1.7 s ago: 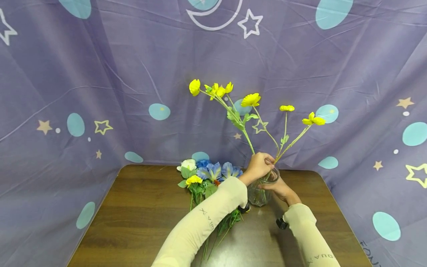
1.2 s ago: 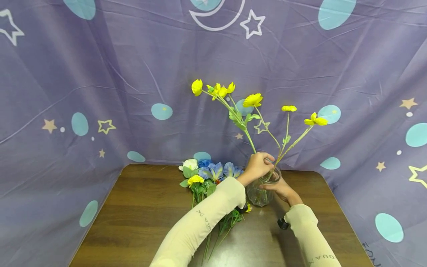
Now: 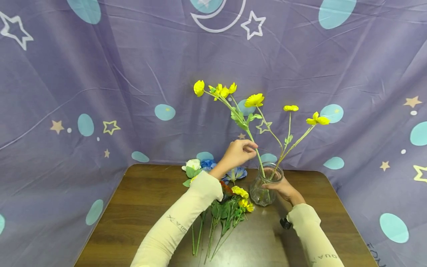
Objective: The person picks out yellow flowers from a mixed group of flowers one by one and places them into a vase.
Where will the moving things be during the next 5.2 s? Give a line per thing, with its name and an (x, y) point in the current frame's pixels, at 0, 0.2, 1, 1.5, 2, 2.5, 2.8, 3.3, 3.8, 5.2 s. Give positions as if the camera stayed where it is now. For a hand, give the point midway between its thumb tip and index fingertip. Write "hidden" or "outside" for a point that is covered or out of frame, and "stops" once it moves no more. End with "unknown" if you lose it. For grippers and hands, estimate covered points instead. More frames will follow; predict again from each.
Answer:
left hand: (252, 150) (246, 151) (229, 163) (228, 183) (225, 200) (227, 208) (227, 211) (227, 215) (227, 213) (224, 206)

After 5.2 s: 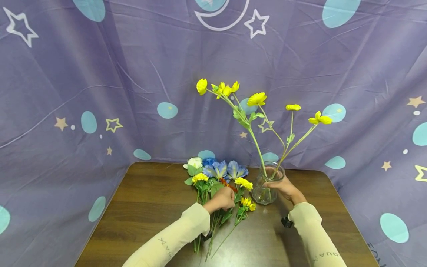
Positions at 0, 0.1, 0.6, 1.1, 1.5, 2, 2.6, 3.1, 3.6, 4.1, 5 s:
yellow carnation: (242, 187) (242, 185) (243, 176) (246, 164) (249, 159) (252, 153) (249, 137) (251, 131) (255, 138) (265, 142) (271, 146)
left hand: (225, 204) (225, 203) (230, 194) (236, 182) (242, 170) (245, 161) (247, 146) (252, 142) (255, 143) (261, 148) (264, 156)

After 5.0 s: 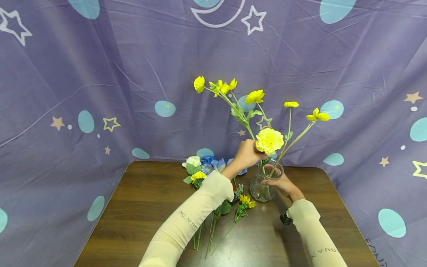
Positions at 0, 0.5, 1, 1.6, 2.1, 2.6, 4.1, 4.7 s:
yellow carnation: (269, 144) (267, 152) (267, 155) (266, 156) (267, 156) (266, 157) (271, 157) (273, 160)
left hand: (262, 154) (261, 158) (260, 160) (259, 161) (259, 162) (258, 162) (261, 167) (262, 162)

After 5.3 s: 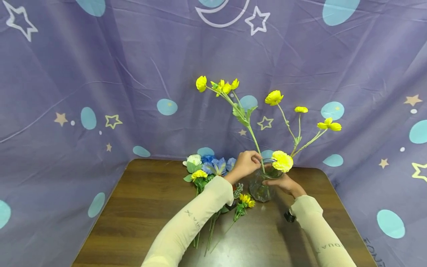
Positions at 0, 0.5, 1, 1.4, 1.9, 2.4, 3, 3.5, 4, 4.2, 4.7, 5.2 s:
left hand: (256, 162) (247, 160) (240, 167) (237, 179) (234, 199) (231, 209) (231, 214) (232, 219) (232, 218) (232, 218) (234, 214) (233, 211)

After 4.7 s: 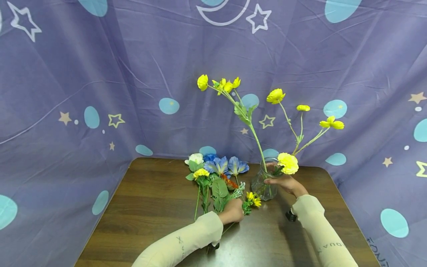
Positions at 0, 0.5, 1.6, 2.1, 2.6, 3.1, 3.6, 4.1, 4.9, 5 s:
yellow sunflower: (251, 202) (252, 199) (250, 176) (254, 168) (258, 162) (263, 152) (268, 138) (271, 128) (275, 131) (275, 132)
left hand: (235, 213) (235, 209) (237, 192) (242, 184) (246, 176) (251, 165) (259, 152) (265, 142) stops

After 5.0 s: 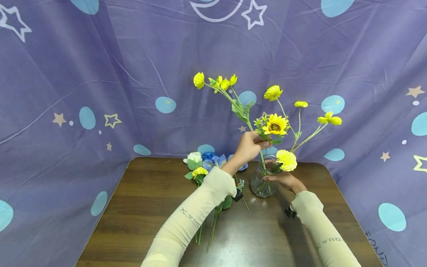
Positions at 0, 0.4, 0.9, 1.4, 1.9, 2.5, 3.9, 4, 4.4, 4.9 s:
yellow sunflower: (272, 129) (271, 132) (270, 139) (267, 142) (265, 145) (264, 146) (268, 155) stops
left hand: (265, 142) (263, 145) (261, 151) (258, 154) (257, 157) (257, 158) (253, 160) (253, 160) (251, 159) (244, 156)

